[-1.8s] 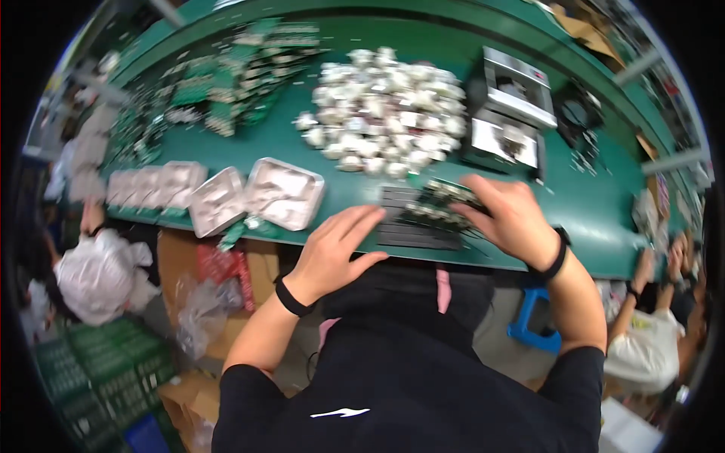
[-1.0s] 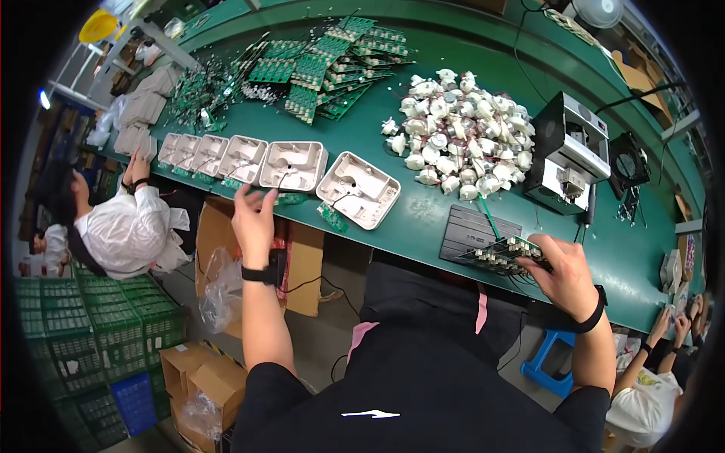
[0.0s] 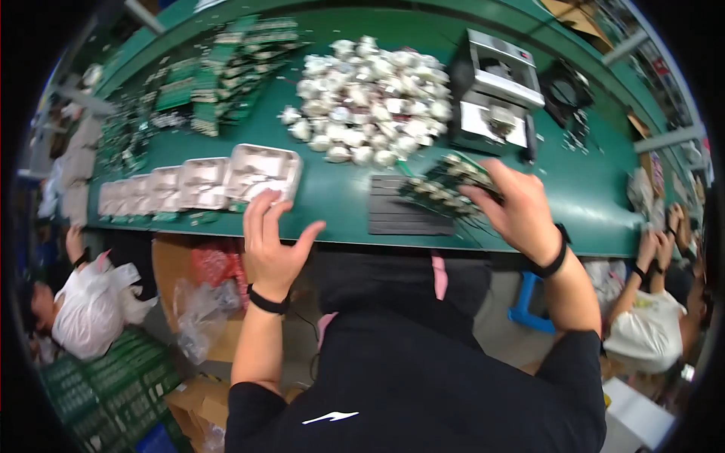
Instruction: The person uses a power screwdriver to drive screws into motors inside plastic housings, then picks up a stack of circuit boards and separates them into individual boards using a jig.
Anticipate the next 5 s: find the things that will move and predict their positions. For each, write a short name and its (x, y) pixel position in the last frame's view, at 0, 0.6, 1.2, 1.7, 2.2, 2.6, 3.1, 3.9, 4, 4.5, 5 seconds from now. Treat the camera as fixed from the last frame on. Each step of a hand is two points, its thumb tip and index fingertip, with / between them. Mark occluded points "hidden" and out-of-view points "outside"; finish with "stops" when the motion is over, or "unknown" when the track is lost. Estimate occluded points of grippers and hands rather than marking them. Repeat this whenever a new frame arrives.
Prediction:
green circuit board panel with wires: (449, 186) (417, 200) (417, 204) (414, 208) (424, 181) (430, 220) (413, 178) (432, 243) (425, 239) (431, 193) (420, 201)
left hand: (325, 227)/(296, 204) (394, 232)/(380, 185) unknown
right hand: (467, 192)/(477, 174) (441, 207)/(445, 191) (444, 206)/(446, 190) (442, 212)/(446, 199) (422, 169)/(441, 150) (448, 230)/(461, 213) (457, 217)/(445, 202) (444, 222)/(435, 200) (426, 221)/(419, 199) (436, 178)/(445, 169) (425, 191)/(435, 179)

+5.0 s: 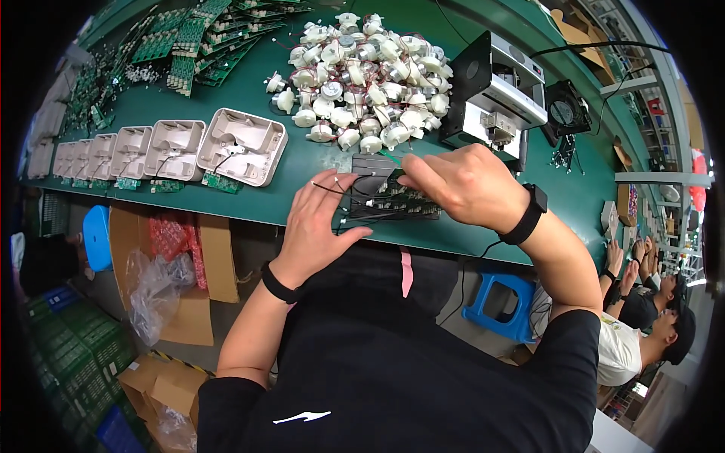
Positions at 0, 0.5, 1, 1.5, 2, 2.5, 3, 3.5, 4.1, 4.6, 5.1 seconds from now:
green circuit board panel with wires: (402, 196) (382, 208) (410, 182) (459, 175) (431, 203) (394, 160) (377, 176) (334, 239) (66, 83) stops
green circuit board panel with wires: (183, 60) (183, 60) (183, 60) (183, 60) (183, 60) (183, 60) (183, 60) (183, 60) (183, 60) (183, 60) (201, 49)
left hand: (360, 225)/(355, 182) (361, 223)/(357, 181) (362, 215)/(354, 177) (324, 207)/(300, 148) (433, 218)/(433, 212) (370, 172)/(387, 171) (363, 161)/(385, 167) (249, 194)/(340, 184) unknown
right hand: (410, 186)/(423, 175) (405, 205)/(409, 190) (392, 157)/(406, 142) (436, 126)/(448, 114) (427, 157)/(439, 149) (371, 99)/(388, 89) (366, 139)/(379, 120) (312, 203)/(318, 160) (514, 148)/(515, 132) (512, 182)/(520, 169) (500, 222)/(514, 213)

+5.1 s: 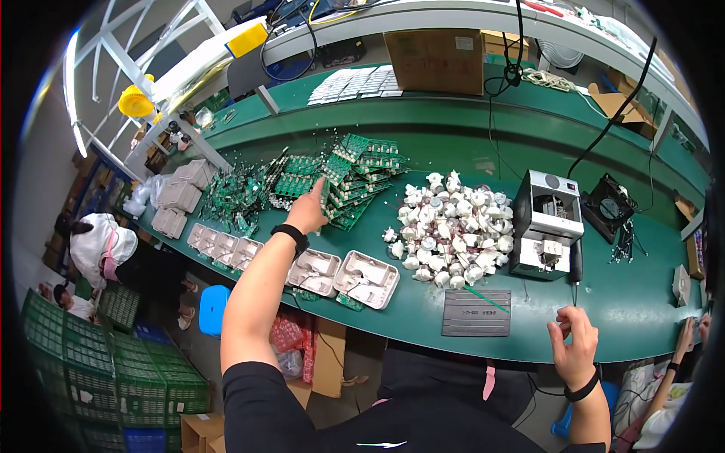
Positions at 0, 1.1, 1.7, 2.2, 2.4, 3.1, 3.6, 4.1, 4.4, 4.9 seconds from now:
green circuit board panel with wires: (328, 195) (427, 286) (492, 291) (496, 290) (487, 307) (480, 296) (477, 364) (493, 284) (482, 258) (499, 297)
left hand: (326, 219)/(318, 182) (373, 300)/(385, 294) (457, 342)/(455, 311) (456, 309)/(450, 298) (452, 324)/(446, 314) (452, 325)/(447, 313) (441, 341)/(450, 337) (452, 305)/(452, 301) (460, 291)/(459, 287) (495, 338)/(490, 323)
right hand: (551, 326)/(559, 316) (506, 318)/(499, 298) (519, 280)/(519, 259) (508, 302)/(509, 289) (505, 314)/(503, 306) (499, 305)/(499, 297) (493, 367)/(492, 358) (518, 288)/(506, 282) (534, 284)/(502, 269) (537, 285)/(529, 276)

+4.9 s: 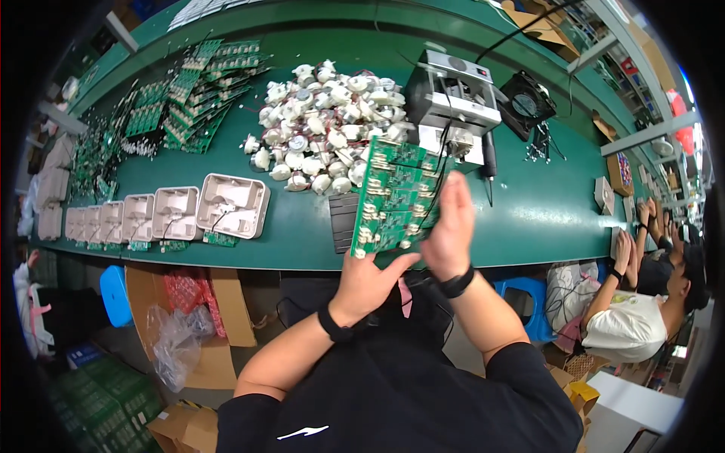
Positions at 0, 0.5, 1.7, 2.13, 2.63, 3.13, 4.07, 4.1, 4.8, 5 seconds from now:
green circuit board panel with wires: (399, 198) (357, 187) (369, 205) (368, 196) (368, 191) (400, 211) (364, 186) (364, 189) (350, 244) (293, 255)
thin green board edge strip: hidden hidden hidden hidden hidden hidden (395, 263) (395, 263) (406, 253) (409, 250)
left hand: (403, 249)/(393, 231) (356, 252)/(350, 233) (358, 253)/(351, 237) (358, 253)/(352, 238) (357, 253)/(351, 239) (321, 223)/(321, 211) (387, 204)/(399, 198) (390, 208)/(402, 203) (297, 218)/(360, 203) (247, 237)/(303, 210)
right hand: (447, 181)/(433, 170) (371, 179)/(375, 157) (357, 201)/(369, 179) (349, 177)/(353, 160) (344, 174)/(354, 160) (374, 157)/(383, 146) (330, 142)/(348, 131) (329, 145)/(344, 134) (375, 213)/(383, 172) (397, 287)/(391, 260)

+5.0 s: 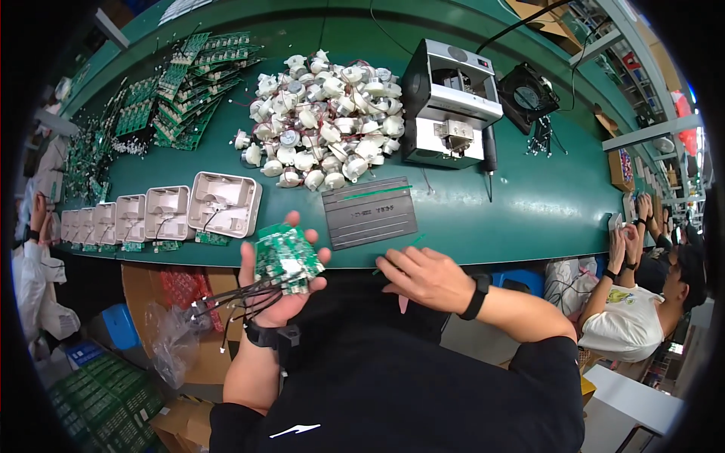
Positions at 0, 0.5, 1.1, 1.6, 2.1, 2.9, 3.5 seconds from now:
green circuit board panel with wires: (287, 256) (131, 209) (81, 184) hidden hidden hidden hidden
black slotted jig plate: (369, 212) (369, 212) (369, 212) (365, 217) (306, 150) outside (388, 242)
thin green board edge strip: (377, 191) (377, 191) (377, 191) (359, 196) (306, 115) hidden hidden
thin green board edge strip: (406, 249) (391, 243) (375, 237) (373, 235) (307, 177) hidden hidden
left hand: (238, 241)/(295, 211) (95, 209)/(120, 180) (54, 215)/(61, 212) (332, 296)/(334, 285) (321, 211)/(317, 136) (295, 1)/outside (398, 320)/(389, 181)
right hand: (393, 287)/(387, 260) (374, 254)/(368, 235) (432, 260)/(436, 240) (397, 240)/(384, 184) (353, 186)/(349, 93) (557, 161)/(576, 135) (431, 240)/(404, 214)

